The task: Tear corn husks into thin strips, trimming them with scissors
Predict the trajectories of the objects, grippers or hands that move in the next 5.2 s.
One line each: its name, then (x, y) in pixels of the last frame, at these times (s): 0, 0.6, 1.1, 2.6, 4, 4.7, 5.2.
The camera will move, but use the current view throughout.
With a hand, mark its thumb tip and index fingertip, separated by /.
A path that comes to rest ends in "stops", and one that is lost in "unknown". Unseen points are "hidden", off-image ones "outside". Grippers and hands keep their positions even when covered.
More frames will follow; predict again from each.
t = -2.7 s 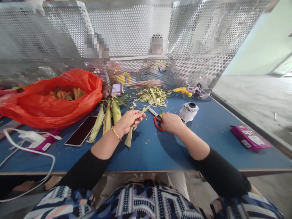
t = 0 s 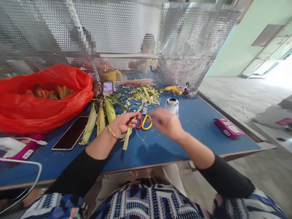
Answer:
scissors with red and yellow handles: (144, 120) (144, 120) (156, 124) (165, 128) stops
wide pale corn husk: (128, 133) (125, 128) (126, 128) (126, 129) (127, 131) (136, 113) (142, 115)
spool of white thread: (172, 107) (177, 103) (175, 104) stops
left hand: (139, 115)/(139, 116) (133, 111)/(134, 112) (132, 110)/(134, 112) (136, 110)/(137, 113) (139, 111)/(141, 114) (136, 114)/(138, 119) (142, 115)/(143, 122)
right hand: (148, 122)/(148, 119) (157, 110)/(159, 103) (161, 130)/(158, 118) (146, 116)/(144, 115) (148, 104)/(150, 106) (149, 105)/(146, 109) (150, 104)/(151, 108)

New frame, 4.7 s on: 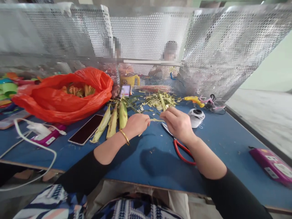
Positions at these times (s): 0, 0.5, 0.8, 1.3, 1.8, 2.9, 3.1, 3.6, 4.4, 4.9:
wide pale corn husk: (148, 121) (154, 125) (153, 120) (147, 118) (153, 119) (147, 114) (150, 119) (153, 120) (157, 134) (150, 118)
left hand: (147, 122)/(148, 129) (154, 125)/(153, 133) (152, 119)/(154, 126) (147, 118)/(148, 121) (152, 118)/(152, 122) (147, 113)/(149, 117) (148, 120)/(149, 123) (153, 120)/(154, 124) (154, 132)/(155, 137) (149, 118)/(151, 121)
right hand: (163, 116)/(160, 120) (165, 114)/(165, 118) (164, 118)/(163, 121) (154, 126)/(151, 130) (160, 120)/(161, 123) (153, 125)/(154, 127) (155, 124)/(153, 130) (158, 121)/(160, 123) (158, 121)/(157, 126) (153, 126)/(154, 128)

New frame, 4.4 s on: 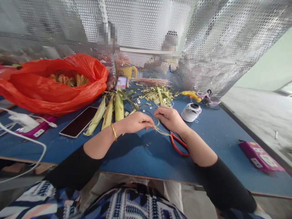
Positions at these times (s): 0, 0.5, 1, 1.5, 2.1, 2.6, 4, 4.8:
wide pale corn husk: (154, 127) (148, 111) (137, 132) (140, 133) (138, 137) (138, 138) (139, 140) (140, 144)
left hand: (152, 125)/(152, 130) (147, 111)/(148, 115) (147, 111)/(149, 111) (148, 112)/(150, 112) (149, 117)/(147, 114) (150, 119)/(150, 116) (148, 119)/(149, 122) (156, 119)/(150, 122)
right hand: (156, 115)/(155, 119) (150, 119)/(152, 121) (151, 113)/(152, 117) (150, 112)/(151, 116) (148, 115)/(152, 121) (149, 117)/(152, 121) (152, 120)/(153, 125) (151, 119)/(151, 122)

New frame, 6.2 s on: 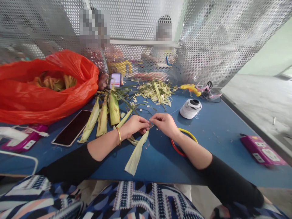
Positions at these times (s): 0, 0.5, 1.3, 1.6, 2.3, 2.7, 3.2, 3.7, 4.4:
left hand: (152, 126)/(150, 127) (155, 126)/(150, 128) (154, 127)/(149, 130) (153, 124)/(150, 127) (151, 126)/(148, 124) (150, 126)/(149, 125) (145, 124)/(149, 124) (148, 122)/(148, 124) (142, 124)/(141, 126)
right hand: (150, 119)/(151, 124) (147, 119)/(146, 121) (149, 118)/(148, 122) (154, 117)/(156, 121) (151, 124)/(152, 125) (151, 125)/(149, 122) (152, 128)/(147, 126) (149, 125)/(149, 125) (157, 124)/(155, 126)

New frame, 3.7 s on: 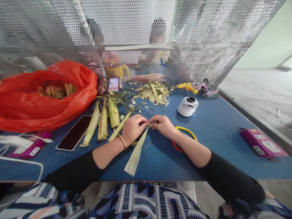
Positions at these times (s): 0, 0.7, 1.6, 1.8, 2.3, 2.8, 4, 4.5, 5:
left hand: (147, 122)/(147, 124) (141, 124)/(140, 127) (139, 120)/(135, 124) (140, 118)/(135, 122) (142, 118)/(137, 122) (143, 119)/(137, 123) (145, 123)/(139, 122) (144, 122)/(141, 123) (148, 130)/(147, 128)
right hand: (148, 126)/(148, 125) (156, 124)/(154, 126) (147, 125)/(148, 127) (148, 126)/(148, 127) (149, 127)/(148, 129) (148, 126)/(148, 128) (144, 131)/(147, 132) (144, 129)/(147, 132) (142, 126)/(147, 129)

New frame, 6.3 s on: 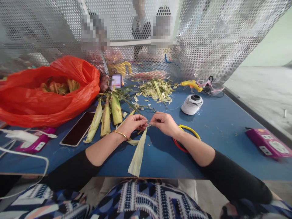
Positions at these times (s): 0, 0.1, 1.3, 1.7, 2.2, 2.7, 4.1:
wide pale corn husk: (138, 154) (138, 154) (138, 152) (137, 151) (138, 152) (138, 147) (138, 149)
left hand: (151, 122)/(146, 122) (151, 122)/(146, 122) (144, 119)/(147, 122) (145, 118)/(147, 120) (148, 118)/(146, 121) (140, 114)/(139, 118) (145, 116)/(143, 118)
right hand: (150, 123)/(153, 127) (150, 123)/(153, 127) (149, 123)/(146, 122) (148, 123)/(145, 122) (148, 120)/(148, 121) (153, 120)/(154, 121) (146, 123)/(149, 125)

